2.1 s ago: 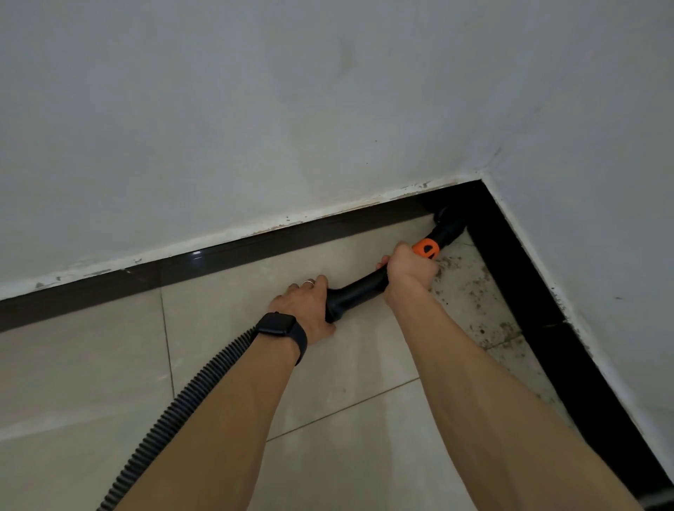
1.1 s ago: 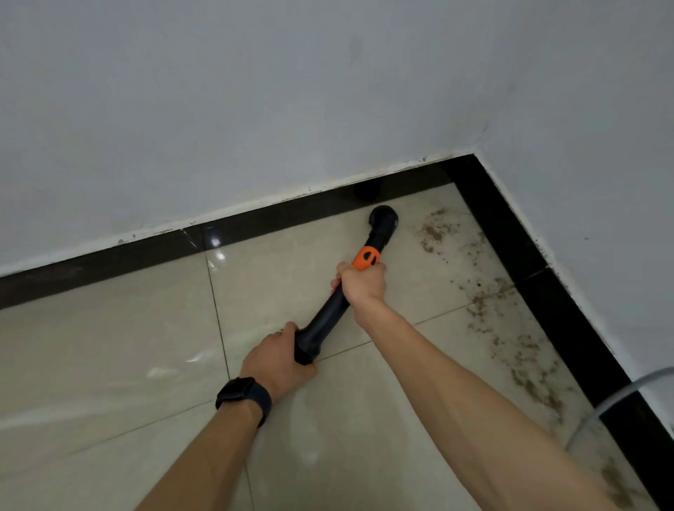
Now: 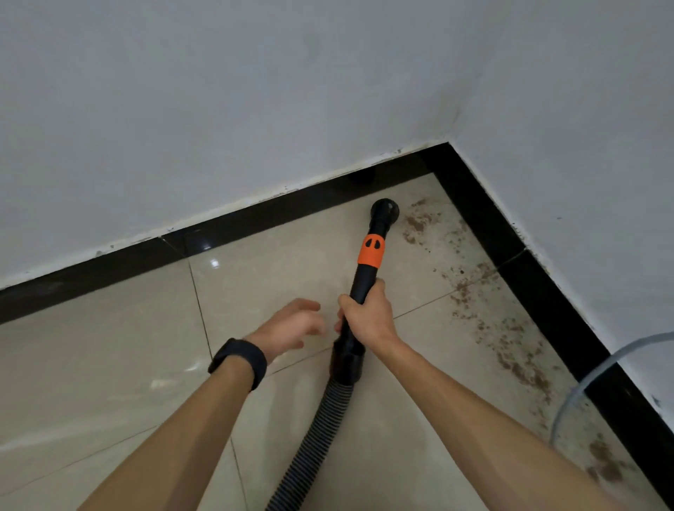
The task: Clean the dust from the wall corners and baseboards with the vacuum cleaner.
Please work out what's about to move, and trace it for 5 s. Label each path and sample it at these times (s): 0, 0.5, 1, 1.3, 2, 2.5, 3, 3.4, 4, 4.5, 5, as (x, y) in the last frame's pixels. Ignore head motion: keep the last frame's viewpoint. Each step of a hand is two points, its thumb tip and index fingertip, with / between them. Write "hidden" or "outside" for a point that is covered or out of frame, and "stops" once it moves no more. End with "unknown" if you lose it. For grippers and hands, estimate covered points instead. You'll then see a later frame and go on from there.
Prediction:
black vacuum wand with orange collar and ribbed hose: (371, 253) (375, 267) (374, 255) (393, 249) (408, 235) (429, 225) (426, 212) (428, 225) (374, 288) (394, 271) (413, 255)
left hand: (328, 329)/(326, 310) (390, 267)/(384, 273) (391, 257)/(367, 259) (405, 264)/(395, 258) (417, 254)/(403, 246) (436, 244)/(423, 237) (433, 232)/(420, 225) (434, 246)/(418, 236) (389, 305)/(373, 300) (403, 289)/(389, 283) (421, 273)/(407, 267)
right hand: (345, 299)/(358, 290) (360, 346)/(373, 330) (373, 345)/(386, 336) (387, 358)/(400, 343) (405, 324)/(418, 319) (421, 312)/(435, 313) (419, 297)/(428, 296) (417, 316)/(422, 312) (385, 398)/(401, 394) (403, 379)/(407, 370) (421, 353)/(422, 351)

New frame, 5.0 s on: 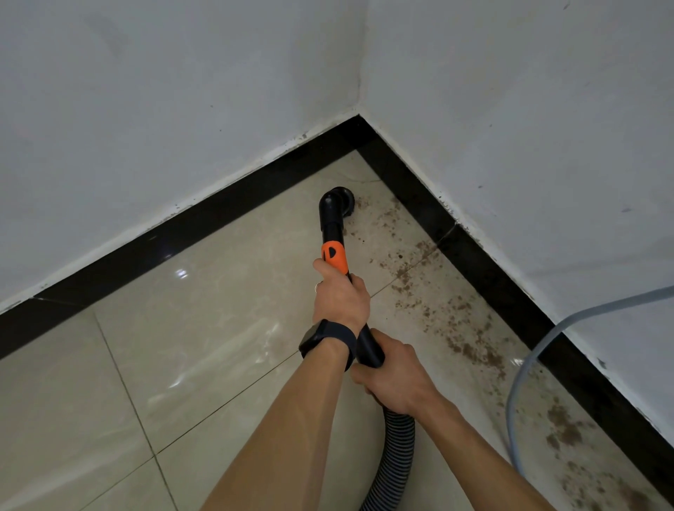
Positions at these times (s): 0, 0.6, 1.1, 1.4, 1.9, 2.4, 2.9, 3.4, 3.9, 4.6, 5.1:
black vacuum wand with orange collar and ribbed hose: (335, 256) (369, 239) (304, 257) (295, 304) (328, 289) (350, 270) (381, 261) (319, 245) (326, 297) (313, 311) (347, 296)
left hand: (349, 273)/(333, 269) (382, 256)/(367, 251) (323, 272)/(307, 269) (317, 316)/(300, 314) (345, 304)/(327, 300) (365, 286)/(348, 279) (396, 279)/(379, 271) (335, 262)/(319, 258) (342, 318)/(326, 310) (332, 330)/(316, 322) (364, 316)/(346, 304)
right hand: (353, 370)/(361, 361) (373, 344)/(385, 342) (326, 365)/(340, 359) (327, 422)/(342, 411) (353, 414)/(359, 398) (364, 386)/(370, 375) (385, 371)/(397, 368) (334, 358)/(337, 345) (327, 425)/(340, 413) (325, 440)/(338, 423) (350, 420)/(362, 408)

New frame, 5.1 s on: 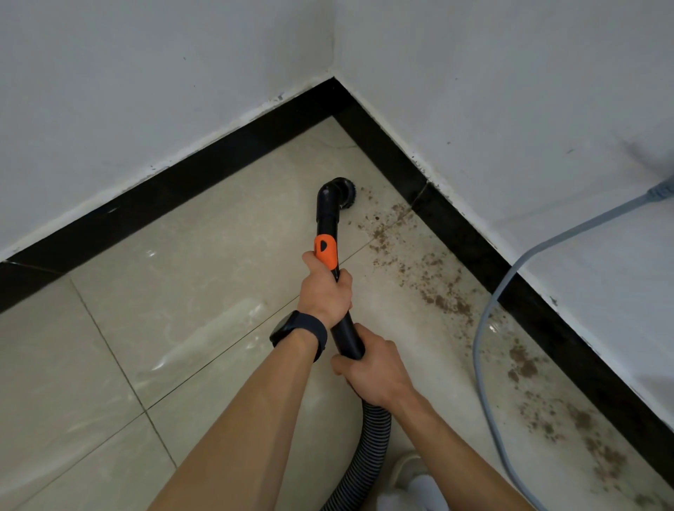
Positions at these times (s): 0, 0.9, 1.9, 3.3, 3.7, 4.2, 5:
black vacuum wand with orange collar and ribbed hose: (326, 251) (366, 235) (300, 290) (369, 250) (366, 246) (300, 294) (340, 285)
left hand: (343, 269)/(326, 259) (380, 253)/(366, 244) (318, 307)/(302, 298) (381, 271)/(365, 261) (379, 267)/(363, 257) (317, 314)/(302, 306) (356, 304)/(339, 294)
right hand: (333, 362)/(343, 353) (361, 340)/(373, 338) (306, 408)/(320, 399) (361, 363)/(370, 359) (357, 357)/(366, 354) (300, 421)/(314, 412) (344, 407)/(353, 399)

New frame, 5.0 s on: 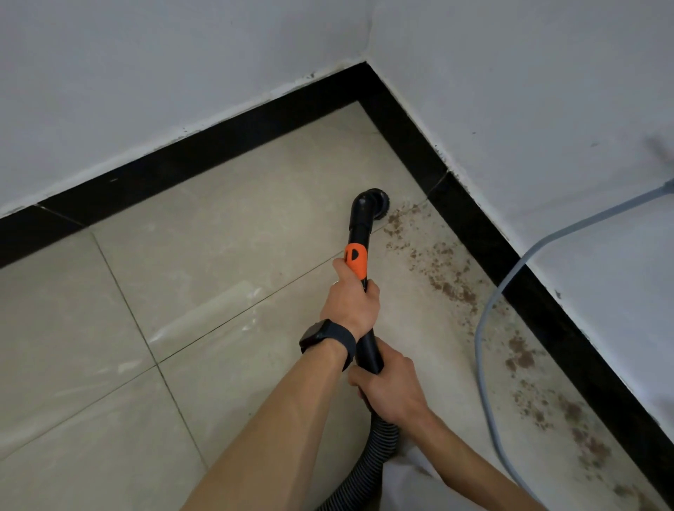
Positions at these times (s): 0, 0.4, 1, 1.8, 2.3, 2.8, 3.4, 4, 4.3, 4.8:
black vacuum wand with orange collar and ribbed hose: (356, 260) (378, 253) (397, 238) (320, 233) (306, 253) (324, 279) (330, 268) (352, 242) (363, 232) (381, 229)
left hand: (370, 280)/(354, 269) (388, 273)/(373, 263) (405, 259)/(390, 248) (315, 268)/(307, 288) (276, 323)/(273, 298) (280, 337)/(271, 329) (295, 352)/(284, 347) (321, 336)/(316, 332) (334, 325)/(329, 321) (343, 316)/(339, 311)
right hand: (351, 374)/(360, 369) (365, 362)/(372, 358) (379, 343)/(385, 340) (319, 293)/(317, 293) (293, 241)/(300, 251) (297, 277)/(321, 276) (310, 270)/(328, 268) (336, 243)/(355, 243) (347, 234)/(367, 235) (360, 231)/(380, 230)

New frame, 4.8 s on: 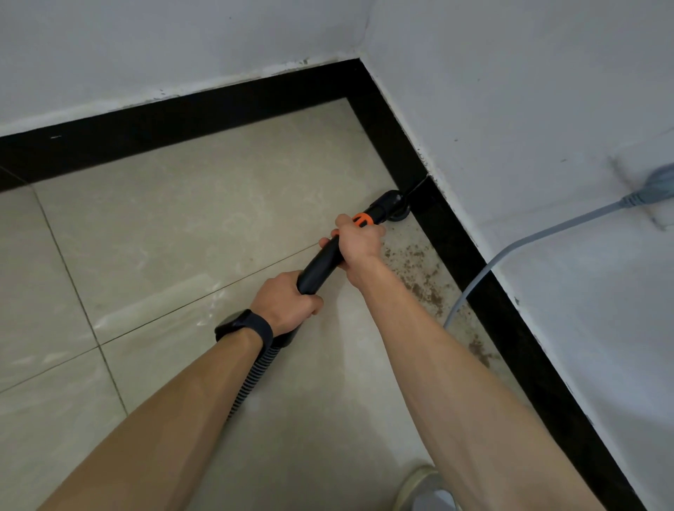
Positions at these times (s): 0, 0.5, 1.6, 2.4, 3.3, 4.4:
black vacuum wand with orange collar and ribbed hose: (361, 221) (291, 253) (329, 264) (377, 246) (296, 286) (334, 277)
left hand: (316, 306)/(311, 300) (230, 344)/(222, 340) (276, 350)/(271, 348) (327, 322)/(324, 321) (224, 369)/(216, 368) (278, 358)/(272, 357)
right hand: (339, 222)/(359, 224) (269, 248)/(291, 252) (306, 262)/(326, 261) (356, 243)/(372, 246) (275, 283)/(296, 285) (313, 274)/(332, 275)

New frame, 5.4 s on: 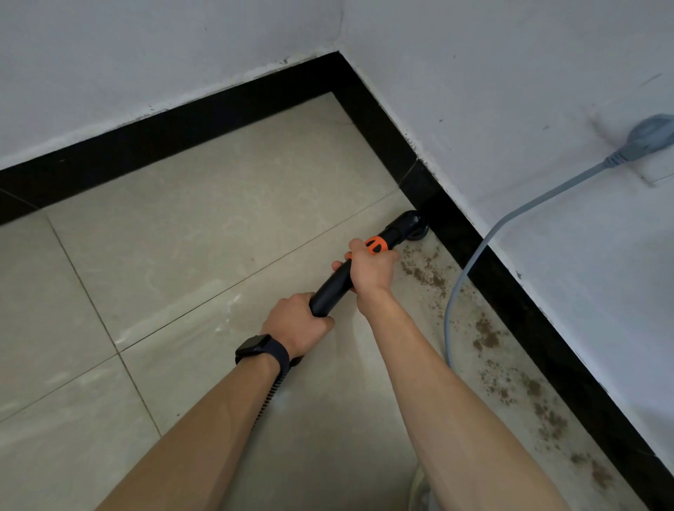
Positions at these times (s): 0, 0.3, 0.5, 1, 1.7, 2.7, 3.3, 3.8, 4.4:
black vacuum wand with orange collar and ribbed hose: (375, 247) (379, 245) (368, 243) (309, 282) (330, 285) (369, 263) (383, 250) (315, 270) (328, 304)
left hand: (325, 321)/(320, 320) (330, 319)/(324, 318) (316, 317)/(311, 316) (244, 357)/(239, 357) (269, 363)/(261, 363) (317, 335)/(311, 331) (331, 324)/(326, 325) (256, 353)/(245, 353) (258, 376)/(256, 372)
right hand: (353, 246)/(372, 247) (357, 244)/(376, 244) (347, 241)/(365, 243) (287, 276)/(306, 280) (311, 279)/(330, 282) (349, 256)/(368, 259) (364, 246)/(381, 248) (297, 262)/(315, 267) (307, 298)/(326, 300)

